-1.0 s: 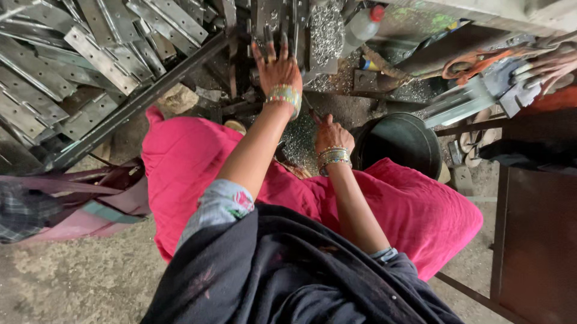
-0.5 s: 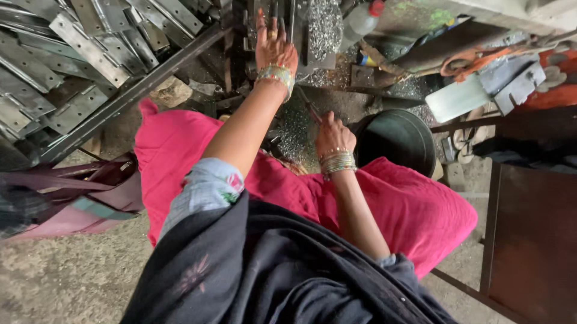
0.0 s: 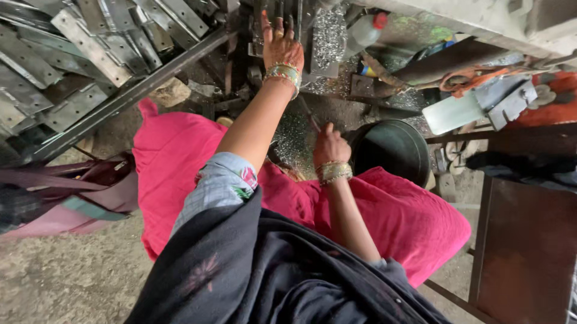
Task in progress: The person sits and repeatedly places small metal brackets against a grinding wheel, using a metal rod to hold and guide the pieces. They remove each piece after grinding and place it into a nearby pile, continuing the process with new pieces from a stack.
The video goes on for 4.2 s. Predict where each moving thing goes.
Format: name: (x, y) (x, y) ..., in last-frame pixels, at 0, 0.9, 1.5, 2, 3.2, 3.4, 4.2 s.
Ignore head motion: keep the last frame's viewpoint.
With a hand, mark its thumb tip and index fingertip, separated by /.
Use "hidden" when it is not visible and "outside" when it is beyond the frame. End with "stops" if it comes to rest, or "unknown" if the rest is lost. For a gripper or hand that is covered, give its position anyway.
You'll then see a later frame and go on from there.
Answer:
bent metal lever rod: (312, 120) (314, 121) (316, 124) (305, 128) (306, 128) (306, 132) (323, 122)
steel hinge with holes: (283, 13) (279, 5) (292, 17) (275, 22) (278, 7) outside hidden
left hand: (291, 48)/(288, 44) (295, 41)/(290, 30) (305, 74)/(298, 68) (284, 70)/(284, 67) (292, 41)/(289, 43) (276, 11)/(275, 9) outside
right hand: (320, 144)/(326, 138) (325, 138)/(329, 131) (323, 134)/(326, 127) (316, 146)/(321, 134) (312, 151)/(323, 138) (316, 150)/(323, 140) (338, 130)/(340, 124)

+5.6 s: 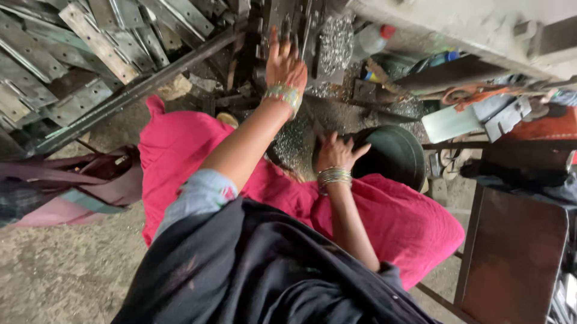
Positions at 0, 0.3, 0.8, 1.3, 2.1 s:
steel hinge with holes: (288, 29) (289, 21) (289, 26) (289, 9) outside
left hand: (298, 68)/(292, 62) (302, 62)/(295, 55) (299, 64)/(293, 65) (296, 41)/(293, 42) (295, 33)/(297, 19)
right hand: (324, 147)/(329, 141) (315, 150)/(323, 136) (312, 148)/(319, 142) (315, 152)/(325, 134) (312, 146)/(323, 133)

